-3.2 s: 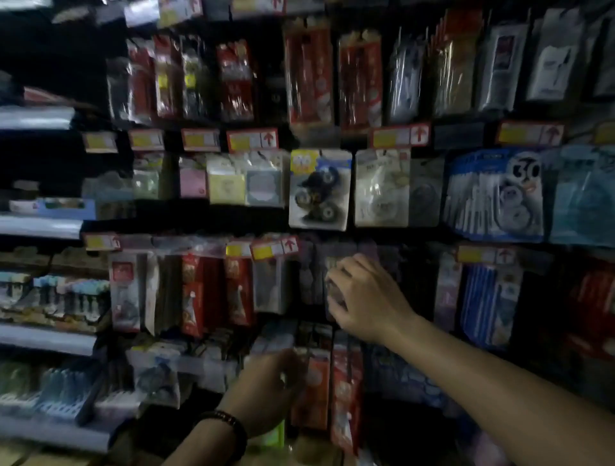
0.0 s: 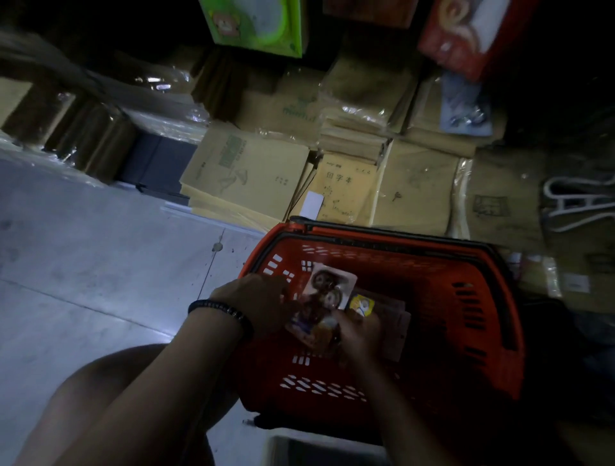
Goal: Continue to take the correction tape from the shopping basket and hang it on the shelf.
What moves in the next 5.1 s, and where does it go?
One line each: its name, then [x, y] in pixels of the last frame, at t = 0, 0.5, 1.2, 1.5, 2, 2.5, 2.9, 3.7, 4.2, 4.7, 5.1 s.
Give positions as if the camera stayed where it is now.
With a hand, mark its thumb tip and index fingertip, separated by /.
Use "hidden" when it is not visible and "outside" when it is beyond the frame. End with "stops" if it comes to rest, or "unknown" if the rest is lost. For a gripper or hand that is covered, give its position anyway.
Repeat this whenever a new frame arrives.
correction tape three-pack with yellow 96 label: [320, 306] [437, 444] hidden hidden hidden hidden hidden hidden hidden hidden hidden
correction tape three-pack with yellow 96 label: [360, 312] [448, 406] hidden hidden hidden hidden hidden hidden hidden hidden hidden
left hand: [301, 303]/[289, 296] [354, 344]/[353, 359] unknown
right hand: [329, 306]/[337, 311] [411, 336]/[414, 329] unknown

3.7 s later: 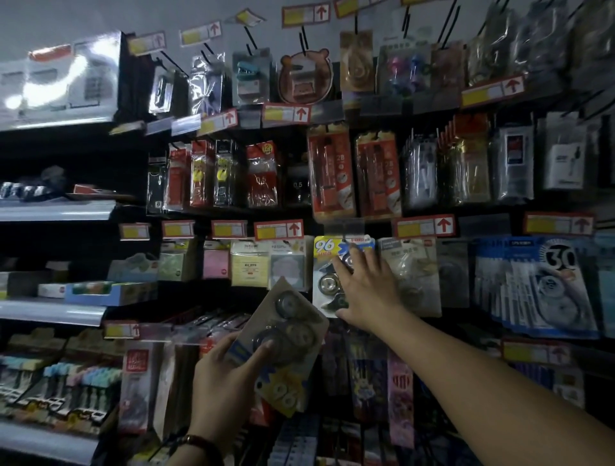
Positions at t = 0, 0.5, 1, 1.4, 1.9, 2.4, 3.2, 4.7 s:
correction tape three-pack with yellow 96 label: [344, 276] [363, 268] [363, 268] [363, 268] [363, 268] hidden hidden hidden
correction tape three-pack with yellow 96 label: [281, 346] [307, 348] [328, 307] [339, 311] [334, 308] [347, 274] stops
left hand: [272, 344]/[266, 337] [295, 315]/[291, 316] [307, 333]/[317, 323] [300, 318]/[315, 312] [303, 315]/[311, 304] [317, 334]/[312, 313] [333, 441]/[336, 447] unknown
right hand: [336, 313]/[338, 254] [330, 387]/[303, 307] [324, 343]/[351, 269] [346, 371]/[348, 273] [345, 354]/[334, 280] [361, 321]/[349, 264] [350, 379]/[349, 342] unknown

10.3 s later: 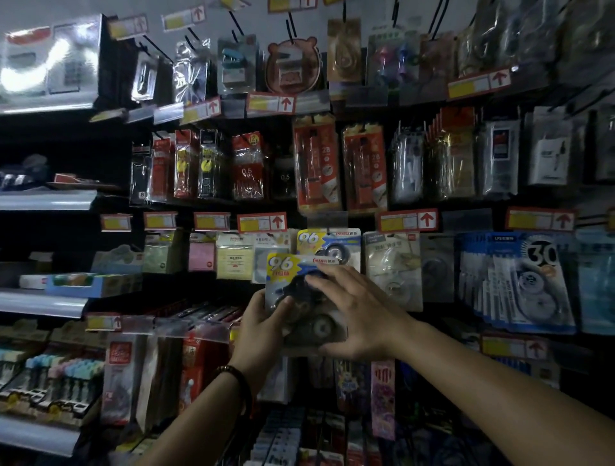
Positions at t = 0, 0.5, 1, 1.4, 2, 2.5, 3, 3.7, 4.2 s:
correction tape three-pack with yellow 96 label: [306, 304] [329, 271] stops
left hand: [290, 299]/[290, 288] [305, 312]/[296, 281] [326, 325]/[322, 281] [336, 328]/[329, 282] [346, 332]/[350, 281] [345, 344]/[350, 288] [433, 368]/[430, 310] [484, 371]/[482, 319] [506, 374]/[499, 324]
right hand: [314, 346]/[309, 271] [336, 313]/[334, 250] [326, 305]/[328, 243] [364, 302]/[360, 261] [399, 304]/[393, 271] [410, 305]/[391, 276] [517, 325]/[515, 280] [512, 313]/[514, 283] [563, 312]/[584, 277]

